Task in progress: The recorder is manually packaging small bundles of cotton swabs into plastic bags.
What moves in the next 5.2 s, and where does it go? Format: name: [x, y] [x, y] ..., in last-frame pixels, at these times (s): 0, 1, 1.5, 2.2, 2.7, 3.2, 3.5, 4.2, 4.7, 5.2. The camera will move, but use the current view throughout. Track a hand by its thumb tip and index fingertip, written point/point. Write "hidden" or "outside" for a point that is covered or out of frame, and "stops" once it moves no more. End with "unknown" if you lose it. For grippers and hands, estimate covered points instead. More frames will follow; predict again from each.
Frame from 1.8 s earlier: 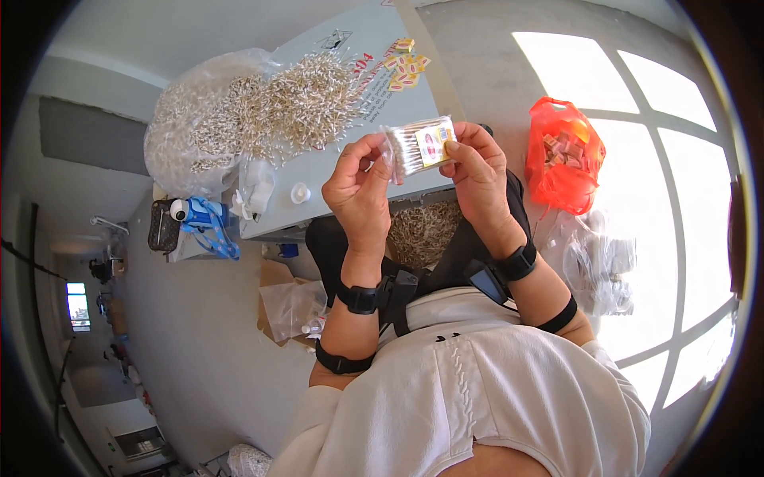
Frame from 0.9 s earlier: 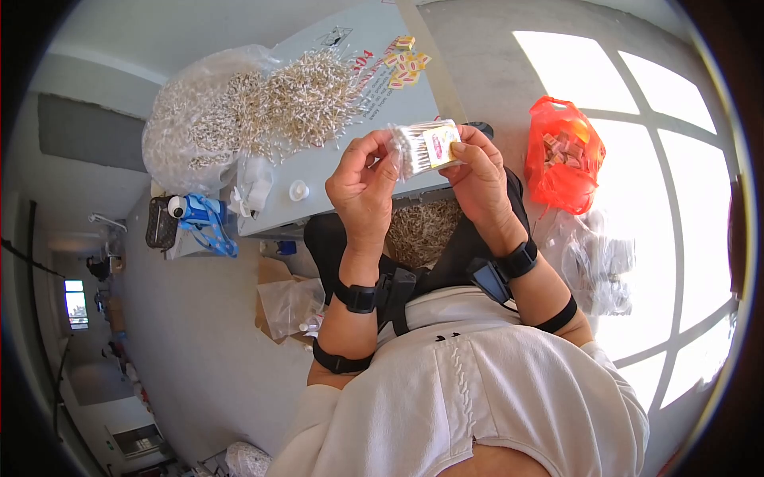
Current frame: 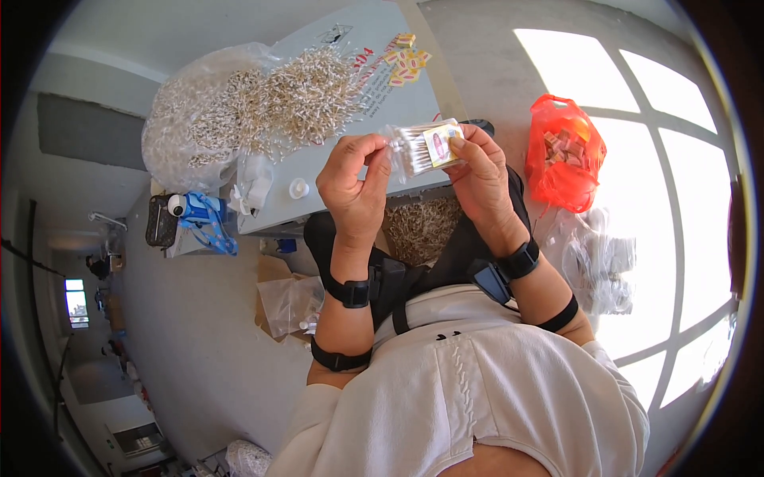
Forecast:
clear packet of cotton swabs with yellow label: [426, 148] [397, 158] [385, 178] [383, 181] [381, 177] [410, 147] [424, 137] stops
left hand: [384, 149]/[382, 142] [366, 148]/[364, 143] [366, 151]/[367, 149] [361, 155]/[364, 151] [362, 155]/[366, 150] [369, 146]/[366, 141] [377, 139]/[376, 133] [385, 142]/[382, 131] [381, 144]/[381, 138] [375, 139]/[374, 135]
right hand: [455, 139]/[453, 133] [409, 173]/[432, 148] [373, 203]/[416, 177] [373, 205]/[412, 183] [381, 196]/[404, 166] [421, 157]/[441, 139] [457, 128]/[452, 125] [457, 130]/[451, 125] [459, 128]/[452, 122] [445, 138]/[460, 125]

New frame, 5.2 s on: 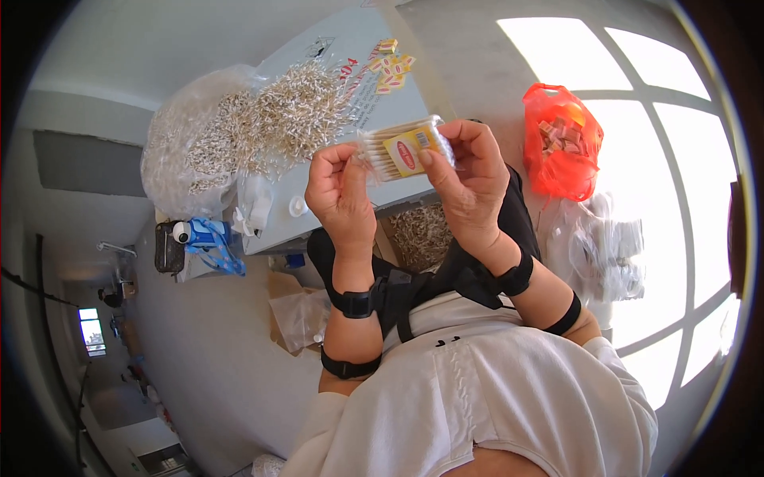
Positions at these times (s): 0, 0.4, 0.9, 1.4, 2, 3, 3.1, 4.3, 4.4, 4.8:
clear packet of cotton swabs with yellow label: [403, 150] [388, 169] [383, 179] [380, 180] [404, 151] [410, 153] [410, 153] [405, 152] [402, 155] [391, 182]
left hand: [359, 157]/[357, 152] [356, 157]/[355, 156] [357, 156]/[363, 158] [356, 157]/[363, 158] [352, 158]/[354, 160] [375, 165]/[365, 150] [376, 165]/[366, 150] [356, 156]/[354, 149] [352, 157]/[349, 148] [354, 171]/[345, 158]
right hand: [426, 150]/[441, 133] [384, 189]/[419, 160] [377, 204]/[412, 180] [380, 205]/[398, 178] [436, 141]/[436, 134] [438, 143]/[420, 143] [438, 143]/[420, 143] [438, 144]/[439, 133] [429, 155]/[439, 135] [390, 204]/[421, 172]

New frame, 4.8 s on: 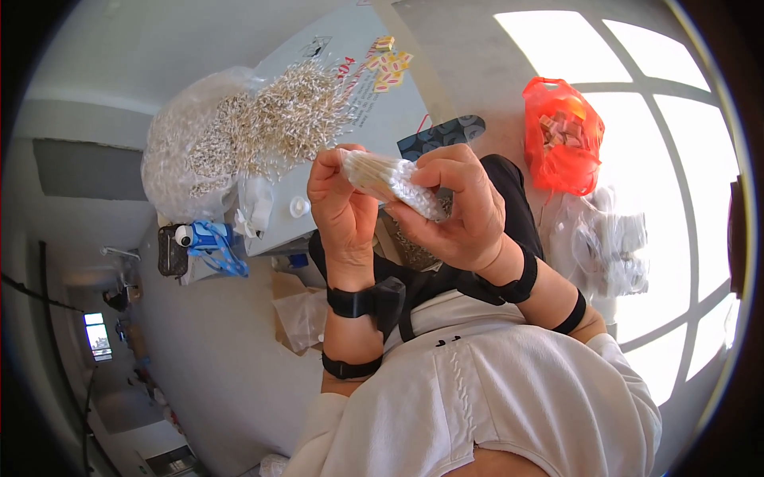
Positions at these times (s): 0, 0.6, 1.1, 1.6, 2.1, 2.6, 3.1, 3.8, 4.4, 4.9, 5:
clear packet of cotton swabs with yellow label: [389, 181] [378, 189] [384, 169] [412, 144] [414, 151] [414, 150] [413, 148] [386, 177] [374, 197] [366, 203] [365, 202]
left hand: [352, 170]/[343, 158] [352, 174]/[345, 161] [346, 170]/[340, 157] [375, 160]/[366, 139] [393, 158]/[379, 144] [381, 158]/[373, 158] [370, 157]/[371, 157] [353, 168]/[355, 168] [346, 168]/[362, 170] [341, 158]/[358, 168] [340, 164]/[359, 173]
right hand: [388, 203]/[418, 171] [384, 209]/[403, 187] [397, 183]/[416, 157] [447, 130]/[434, 128] [441, 134]/[424, 133] [445, 131]/[429, 132] [448, 129]/[436, 126] [399, 190]/[419, 165] [367, 224]/[402, 198] [381, 227]/[396, 208] [381, 228]/[391, 210]

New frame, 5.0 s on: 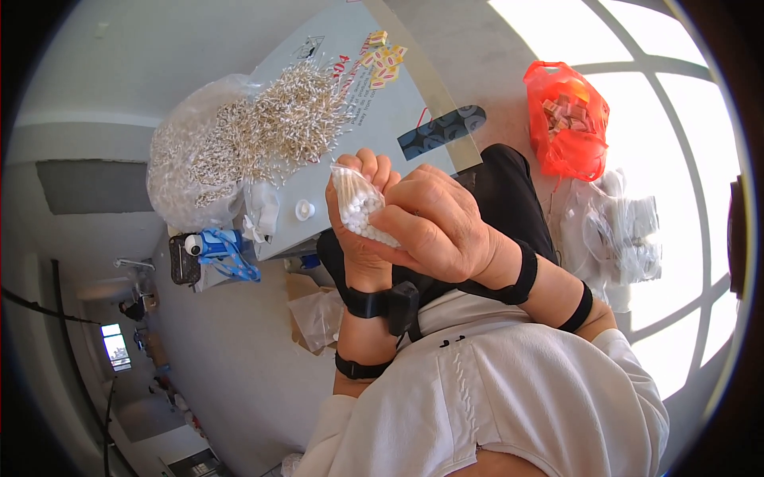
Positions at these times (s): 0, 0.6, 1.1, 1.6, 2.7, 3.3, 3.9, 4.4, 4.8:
clear packet of cotton swabs with yellow label: [361, 207] [381, 175] [392, 157] [394, 155] stops
left hand: [334, 169]/[354, 177] [338, 171]/[348, 169] [345, 166]/[348, 164] [349, 168]/[351, 161] unknown
right hand: [378, 233]/[384, 216] [396, 185]/[413, 160] [427, 135]/[416, 139] [432, 126]/[419, 143] [432, 129]/[420, 139] [431, 130]/[418, 141] [434, 126]/[423, 142] [429, 130]/[421, 140] [428, 131]/[420, 139]

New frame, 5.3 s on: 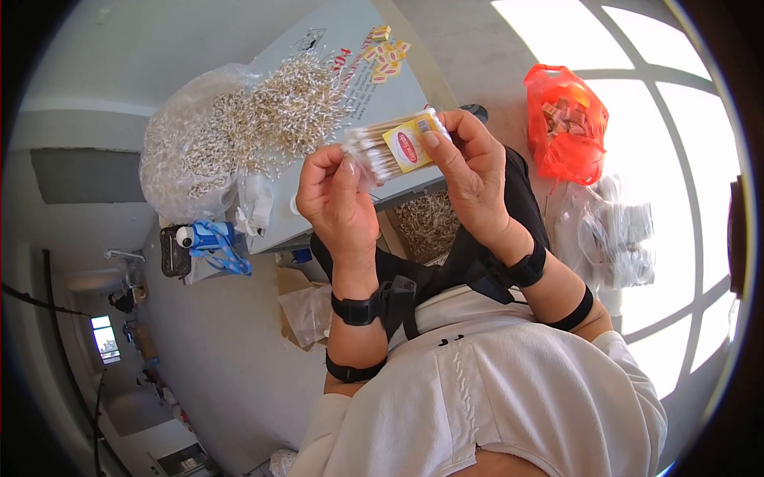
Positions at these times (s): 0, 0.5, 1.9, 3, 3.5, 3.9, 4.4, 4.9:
clear packet of cotton swabs with yellow label: [396, 147] [378, 185] [374, 166] [394, 141] [412, 143] [414, 148] [420, 153] [425, 152]
left hand: [349, 161]/[343, 153] [347, 168]/[354, 161] [330, 166]/[332, 157] [393, 148]/[348, 112] [404, 147]/[387, 118] [413, 157]/[404, 134] [419, 165]/[418, 145] [429, 172]/[432, 142]
right hand: [429, 131]/[426, 135] [370, 215]/[401, 180] [386, 185]/[406, 156] [427, 142]/[417, 133] [426, 148]/[419, 140] [414, 136]/[403, 129] [414, 135]/[415, 136] [424, 134]/[424, 136]

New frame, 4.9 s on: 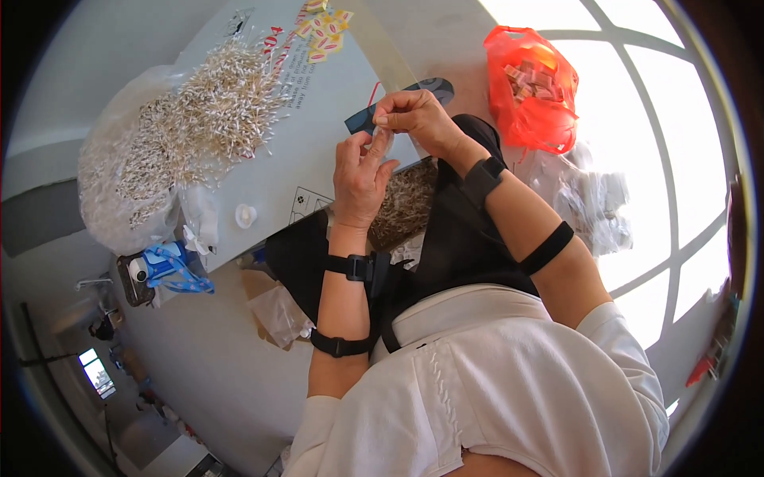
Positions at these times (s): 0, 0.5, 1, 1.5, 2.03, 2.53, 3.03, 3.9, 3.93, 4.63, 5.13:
clear packet of cotton swabs with yellow label: [381, 141] [381, 136] [379, 140] [378, 155] [378, 160] [330, 158] [333, 168] [324, 198] [323, 201] stops
left hand: [388, 162]/[389, 128] [392, 153]/[378, 123] [374, 142]/[368, 138] [357, 147]/[352, 153] [348, 149]/[344, 156] [297, 157]/[311, 155] [296, 176]/[301, 164] [294, 178]/[302, 163] [292, 181]/[301, 166] [296, 185]/[295, 183] [293, 181]/[300, 168]
right hand: [378, 119]/[378, 121] [374, 113]/[376, 116] [373, 126]/[369, 121] [369, 144]/[363, 139] [365, 166]/[367, 160] [343, 220]/[325, 144] [314, 201]/[318, 144] [311, 227]/[298, 189] [310, 233]/[297, 193] [314, 182]/[303, 195] [329, 178]/[304, 171]

